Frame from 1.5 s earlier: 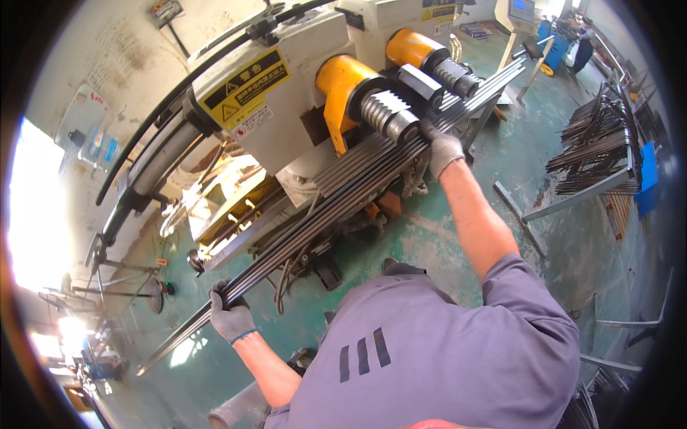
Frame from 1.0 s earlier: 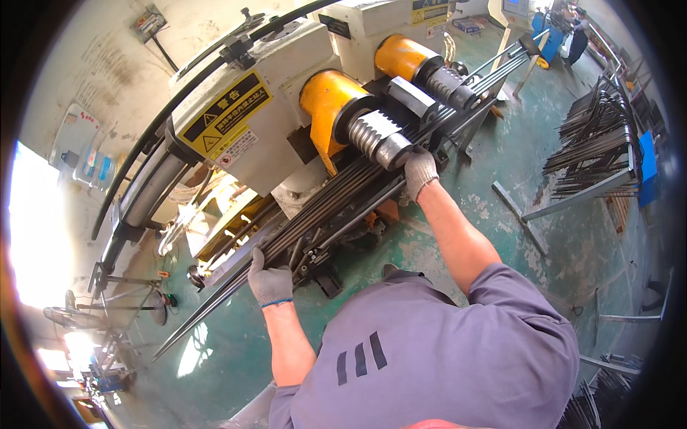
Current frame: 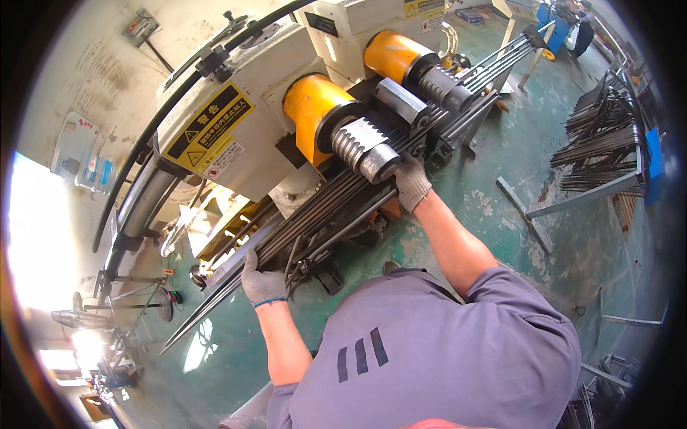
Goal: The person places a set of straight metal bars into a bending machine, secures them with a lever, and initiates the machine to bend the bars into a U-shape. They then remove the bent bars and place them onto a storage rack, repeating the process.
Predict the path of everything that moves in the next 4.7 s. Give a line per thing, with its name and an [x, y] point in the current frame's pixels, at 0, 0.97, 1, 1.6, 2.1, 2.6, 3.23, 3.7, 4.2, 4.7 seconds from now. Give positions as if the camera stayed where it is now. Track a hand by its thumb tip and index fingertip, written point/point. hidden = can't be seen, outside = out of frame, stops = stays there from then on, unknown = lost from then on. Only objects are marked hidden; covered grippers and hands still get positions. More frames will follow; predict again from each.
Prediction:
bundle of dark metal bars: [360, 180] [360, 179] [360, 178] [358, 182] [356, 182] [346, 188] [309, 219] [271, 256] [275, 250] [344, 199]
left hand: [248, 249]/[256, 238] [236, 267]/[244, 261] [237, 266]/[246, 260] [248, 254]/[258, 243] [229, 270]/[234, 260] [237, 278]/[242, 263] [175, 349]/[177, 338] [177, 343]/[177, 333] [175, 339]/[180, 329] [171, 342]/[177, 332]
right hand: [385, 162]/[380, 153] [385, 161]/[383, 151] [385, 160]/[384, 150] [385, 165]/[381, 156] [385, 161]/[380, 152] [425, 177]/[421, 177] [450, 235]/[448, 244] [425, 250]/[425, 257] [403, 267]/[406, 267] [398, 267]/[401, 270]

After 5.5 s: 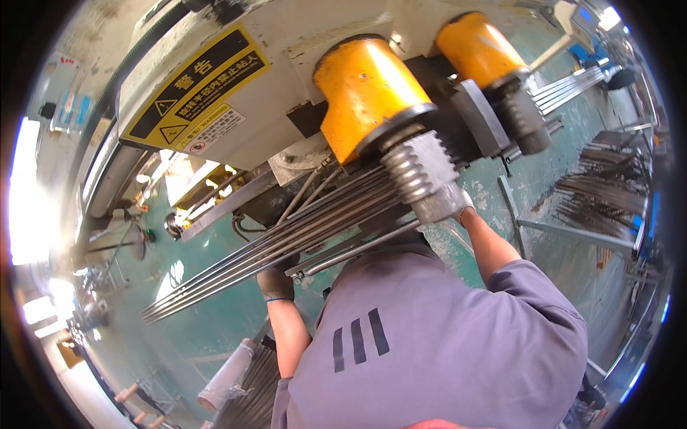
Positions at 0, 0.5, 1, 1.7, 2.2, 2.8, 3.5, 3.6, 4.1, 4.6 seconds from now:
bundle of dark metal bars: [370, 195] [371, 172] [443, 149] [457, 155] [485, 165] [490, 174] [484, 173] [488, 176] [474, 169] [467, 173]
left hand: [286, 253]/[281, 242] [289, 251]/[283, 234] [220, 281]/[229, 250] [100, 267]/[106, 224] unknown
right hand: [438, 195]/[438, 197] [468, 202]/[467, 195] [480, 145]/[476, 134] [477, 126]/[464, 118] [484, 112]/[478, 99] [471, 111]/[470, 97] [467, 108]/[467, 95] [466, 108]/[466, 96] [464, 111]/[462, 99] [457, 116]/[454, 106]

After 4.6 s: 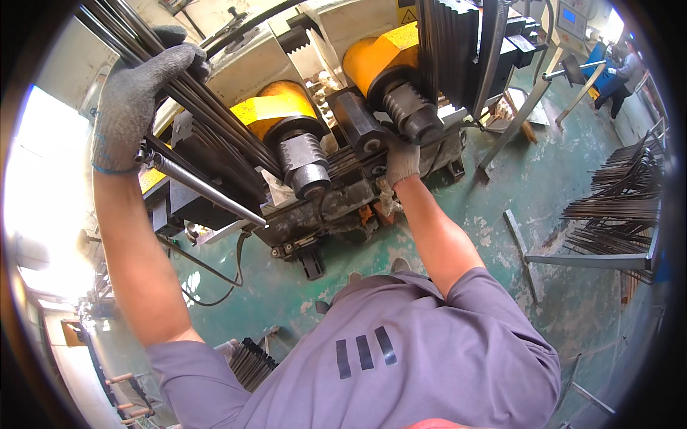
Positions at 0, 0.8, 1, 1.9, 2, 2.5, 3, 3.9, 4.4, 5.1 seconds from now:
bundle of dark metal bars: [343, 164] [332, 170] [328, 173] [586, 288] [609, 284] [634, 214] [632, 197] [645, 160] [632, 182] [632, 182]
left hand: [179, 55]/[180, 44] [178, 62]/[178, 51] [175, 67]/[171, 55] [473, 305]/[479, 286] [499, 306]/[507, 288] [621, 248]/[616, 245] [641, 260]/[636, 254] [648, 255]/[641, 250] [630, 273]/[630, 266] [397, 405]/[395, 402]
right hand: [382, 133]/[382, 125] [377, 134]/[380, 127] [374, 135]/[376, 130] [615, 288]/[613, 289] [630, 287]/[628, 287] [656, 239]/[660, 228] [661, 218]/[665, 208] unknown

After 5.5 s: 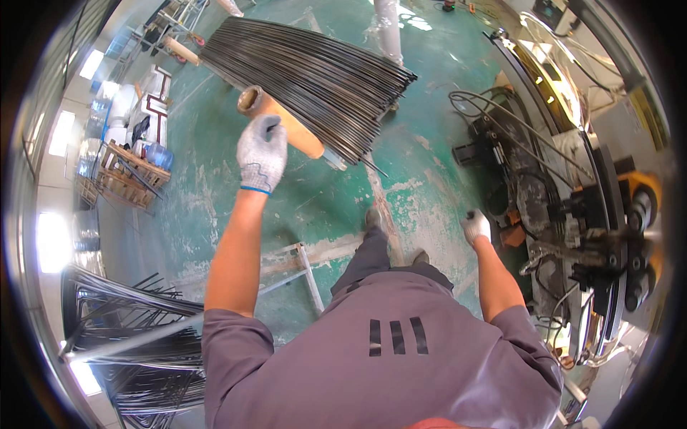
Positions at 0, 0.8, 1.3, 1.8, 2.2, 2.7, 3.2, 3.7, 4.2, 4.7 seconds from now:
bundle of dark metal bars: hidden hidden [308, 74] [301, 69] [324, 85] [351, 89] [504, 154] [577, 185] [602, 186] [604, 206]
left hand: [279, 128]/[276, 121] [253, 79]/[251, 78] [252, 81]/[251, 76] [266, 78]/[265, 73] [334, 108]/[340, 111] [362, 78]/[365, 84] [499, 72]/[498, 70] [575, 111]/[577, 113] [533, 42]/[536, 45] [550, 56]/[552, 65]
right hand: [464, 220]/[470, 214] [373, 89]/[388, 73] [369, 100]/[373, 97] [354, 95]/[361, 99] [415, 167]/[432, 175] [495, 282]/[498, 284] [539, 303]/[539, 294] [586, 273]/[585, 274] [613, 253]/[613, 254] [601, 257]/[601, 249]

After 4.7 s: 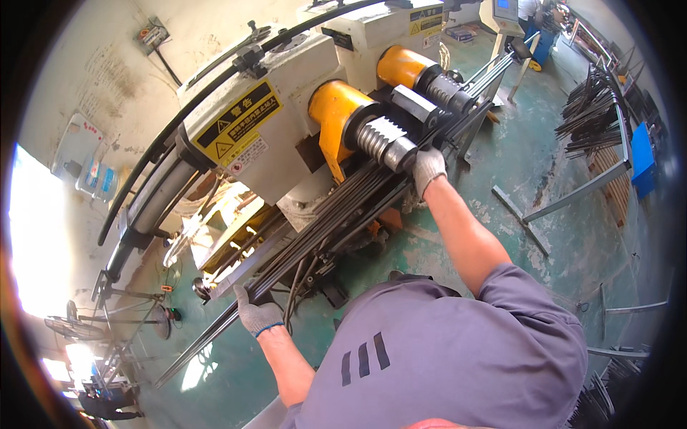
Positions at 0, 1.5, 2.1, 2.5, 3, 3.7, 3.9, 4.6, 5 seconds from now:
bundle of dark metal bars: [376, 178] [377, 182] [331, 216] [322, 227] [306, 236] [384, 204] [398, 217] [367, 181] [368, 173]
left hand: [234, 285]/[244, 282] [276, 246]/[283, 239] [189, 344]/[192, 330] [179, 356]/[182, 349] [178, 346]/[182, 336] [212, 348]/[219, 335] [304, 310]/[297, 300] [280, 277]/[289, 271] [245, 288]/[254, 274]
right hand: [413, 149]/[404, 148] [441, 182]/[436, 190] [466, 241]/[470, 248] [455, 266]/[457, 273] [438, 258]/[440, 264] [431, 246]/[436, 249] [444, 239]/[449, 242] [445, 225]/[446, 230] [439, 169]/[436, 166]

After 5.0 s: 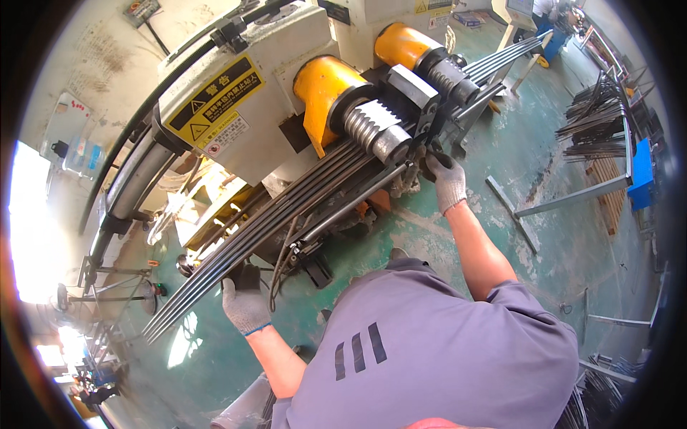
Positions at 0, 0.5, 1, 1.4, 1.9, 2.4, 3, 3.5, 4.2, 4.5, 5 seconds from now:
bundle of dark metal bars: [354, 159] [366, 155] [410, 119] [412, 117] [412, 117] [413, 116] [411, 118] [408, 127] [411, 126] [410, 127] [447, 133]
left hand: [222, 277]/[231, 263] [197, 274]/[201, 259] [80, 149]/[96, 139] outside outside outside outside outside outside outside outside
right hand: [431, 158]/[429, 155] [436, 126]/[434, 122] [431, 100]/[426, 98] [422, 93]/[419, 87] [416, 93]/[417, 85] [417, 92]/[417, 84] [415, 93]/[416, 86] [409, 107]/[407, 101] [408, 109]/[405, 105] [409, 107]/[406, 103] [428, 111]/[423, 108]

